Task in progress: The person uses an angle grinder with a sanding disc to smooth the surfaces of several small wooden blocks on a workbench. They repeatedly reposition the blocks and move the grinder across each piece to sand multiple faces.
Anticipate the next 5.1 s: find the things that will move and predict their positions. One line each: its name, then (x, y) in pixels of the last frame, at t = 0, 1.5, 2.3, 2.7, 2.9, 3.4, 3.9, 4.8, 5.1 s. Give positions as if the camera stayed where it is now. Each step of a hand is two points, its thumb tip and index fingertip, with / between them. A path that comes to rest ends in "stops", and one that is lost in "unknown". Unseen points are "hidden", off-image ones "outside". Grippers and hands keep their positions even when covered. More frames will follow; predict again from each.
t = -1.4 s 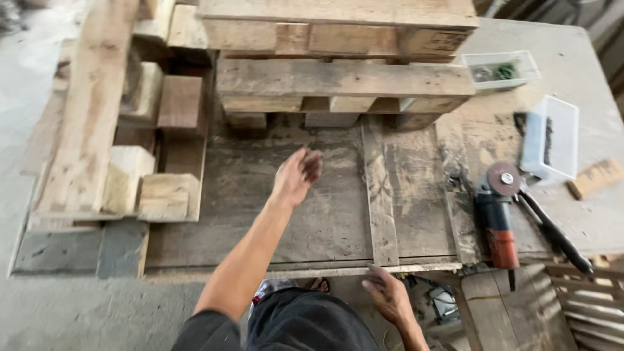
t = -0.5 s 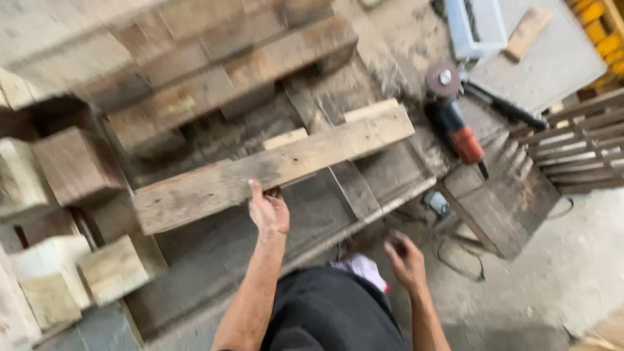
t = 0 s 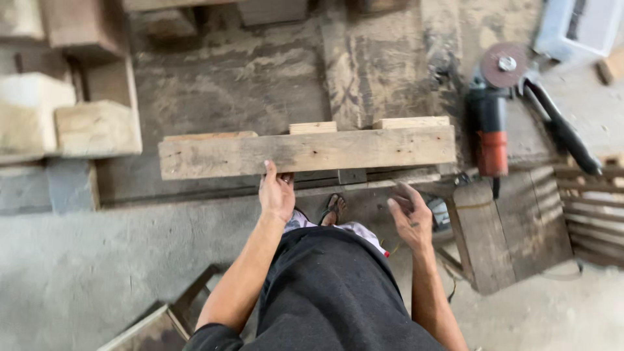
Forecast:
wooden plank with three blocks: (310, 149) (307, 135) (311, 143) (306, 145) (306, 145) (313, 147) stops
red and black angle grinder: (490, 112) (490, 112) (490, 112) (490, 112) (490, 112) (492, 107) (475, 200) (375, 225) (357, 227)
left hand: (268, 161)/(277, 157) (131, 158)/(128, 152) (172, 170)/(165, 167) (172, 177)/(165, 177) (170, 181)/(158, 179) (293, 218)/(286, 207) (447, 263)/(450, 225) (329, 274)/(344, 247) (315, 272)/(328, 248)
right hand: (392, 202)/(402, 185) (465, 135)/(468, 133) (424, 156)/(453, 129) (437, 156)/(455, 128) (487, 136)/(526, 117) (467, 124)/(508, 107) (477, 226)/(455, 184) (388, 228)/(389, 204) (368, 228)/(377, 206)

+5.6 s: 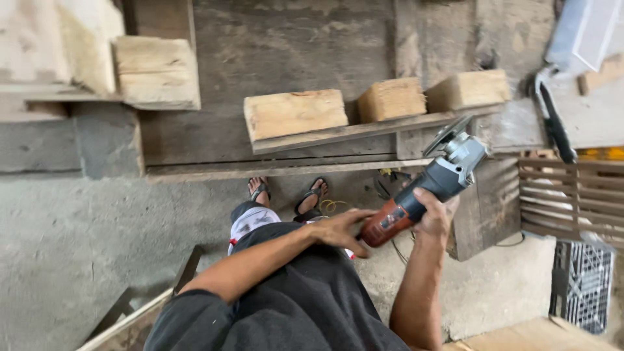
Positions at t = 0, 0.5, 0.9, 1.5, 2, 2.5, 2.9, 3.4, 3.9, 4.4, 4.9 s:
red and black angle grinder: (426, 190) (359, 194) (310, 197) (334, 194) (320, 193) (389, 185) (339, 190) (343, 193) (378, 192) (390, 185) (392, 184)
left hand: (365, 258)/(378, 212) (393, 244)/(394, 218) (359, 250)/(361, 214) (373, 252)/(379, 220) (365, 249)/(369, 217) (426, 235)/(432, 221) (380, 248)/(385, 219) (383, 249)/(390, 226) (403, 249)/(410, 229) (410, 241)/(413, 221) (413, 241)/(417, 219)
right hand: (417, 191)/(431, 168) (348, 210)/(375, 161) (304, 217)/(325, 162) (321, 209)/(348, 165) (311, 211)/(334, 164) (375, 193)/(405, 163) (329, 209)/(355, 164) (334, 206)/(361, 171) (364, 204)/(398, 170) (378, 195)/(409, 166) (381, 197)/(414, 163)

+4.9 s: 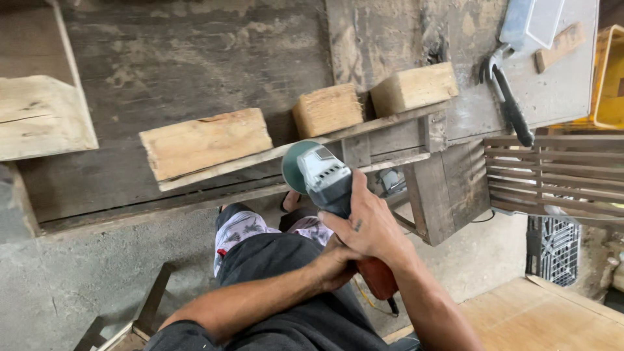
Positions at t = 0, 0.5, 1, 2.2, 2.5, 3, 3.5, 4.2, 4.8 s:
red and black angle grinder: (336, 200) (355, 182) (380, 182) (437, 164) (394, 172) (398, 169) (460, 150) (477, 146) (473, 144)
left hand: (369, 255)/(374, 227) (394, 228)/(390, 200) (415, 234)/(413, 209) (459, 213)/(461, 202) (434, 215)/(428, 192) (439, 214)/(432, 192) (485, 194)/(482, 181) (496, 189)/(491, 182) (497, 186)/(494, 173)
right hand: (326, 216)/(360, 172) (353, 199)/(370, 159) (370, 197)/(395, 158) (429, 171)/(455, 141) (395, 184)/(413, 143) (399, 183)/(418, 145) (453, 157)/(474, 131) (471, 152)/(498, 126) (467, 151)/(489, 129)

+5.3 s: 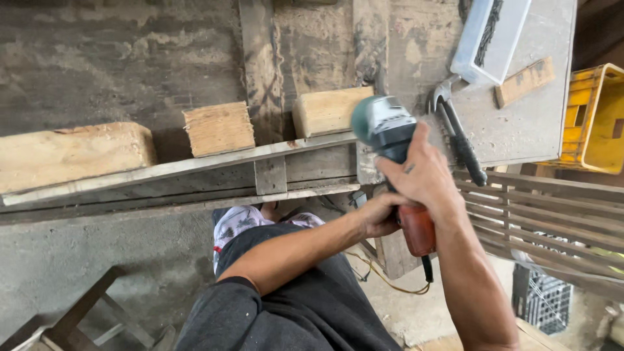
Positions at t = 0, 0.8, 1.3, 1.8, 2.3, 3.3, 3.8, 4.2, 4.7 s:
red and black angle grinder: (399, 152) (357, 167) (423, 160) (413, 163) (406, 172) (412, 144) (405, 130) (395, 147) (394, 138)
left hand: (415, 201)/(425, 186) (381, 224)/(392, 197) (434, 211)/(448, 208) (421, 214)/(438, 210) (408, 222)/(421, 217) (431, 189)/(441, 187) (430, 168)/(440, 162) (421, 196)/(432, 186) (415, 184)/(426, 175)
right hand: (379, 162)/(416, 128) (345, 180)/(383, 143) (404, 165)/(450, 144) (393, 166)/(437, 145) (386, 172)/(430, 158) (391, 148)/(435, 125) (378, 130)/(421, 100) (375, 157)/(412, 122) (378, 147)/(412, 121)

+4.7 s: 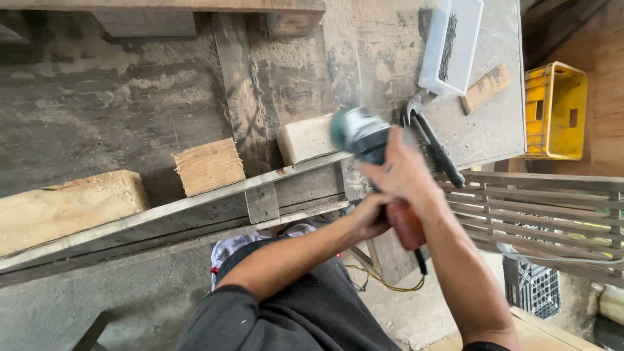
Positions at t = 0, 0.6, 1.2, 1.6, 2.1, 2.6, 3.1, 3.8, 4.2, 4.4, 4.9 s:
red and black angle grinder: (375, 154) (392, 146) (390, 151) (382, 145) (373, 148) (373, 140) (358, 159) (378, 166) (306, 182) (285, 194) (301, 196)
left hand: (400, 196)/(409, 185) (420, 185)/(427, 184) (418, 190)/(426, 185) (412, 189)/(419, 185) (403, 187)/(411, 182) (397, 182)/(406, 176) (387, 204)/(396, 193) (405, 209)/(413, 198) (341, 228)/(353, 206) (325, 240)/(338, 214) (333, 246)/(347, 222)
right hand: (362, 165)/(390, 138) (377, 155)/(410, 130) (377, 159)/(409, 135) (370, 159)/(398, 131) (362, 159)/(393, 130) (358, 152)/(388, 125) (345, 173)/(375, 139) (363, 180)/(393, 143) (289, 205)/(314, 158) (267, 215)/(297, 162) (274, 217)/(308, 166)

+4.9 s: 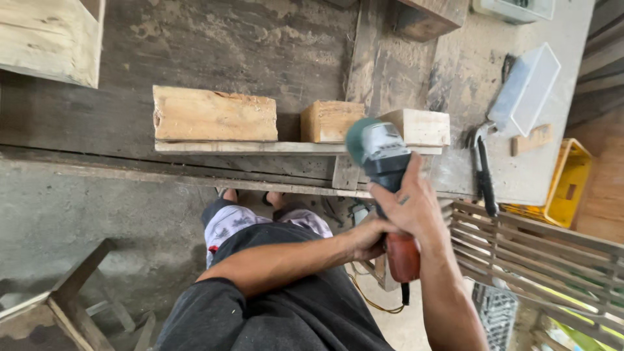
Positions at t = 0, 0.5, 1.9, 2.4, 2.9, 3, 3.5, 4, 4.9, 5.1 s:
red and black angle grinder: (390, 177) (412, 183) (407, 163) (398, 168) (386, 175) (376, 171) (390, 169) (390, 146) (377, 159) (416, 165)
left hand: (406, 229)/(414, 213) (425, 235)/(430, 221) (435, 196)/(436, 193) (428, 203)/(424, 204) (418, 227)/(424, 201) (415, 222)/(421, 197) (429, 215)/(435, 178) (417, 194)/(423, 175) (401, 214)/(410, 192) (434, 211)/(441, 207)
right hand: (372, 187)/(411, 153) (397, 190)/(433, 165) (397, 163)/(415, 141) (395, 164)/(408, 139) (372, 193)/(400, 142) (364, 191)/(389, 136) (375, 183)/(395, 120) (372, 159)/(408, 111) (369, 174)/(402, 135) (395, 169)/(436, 135)

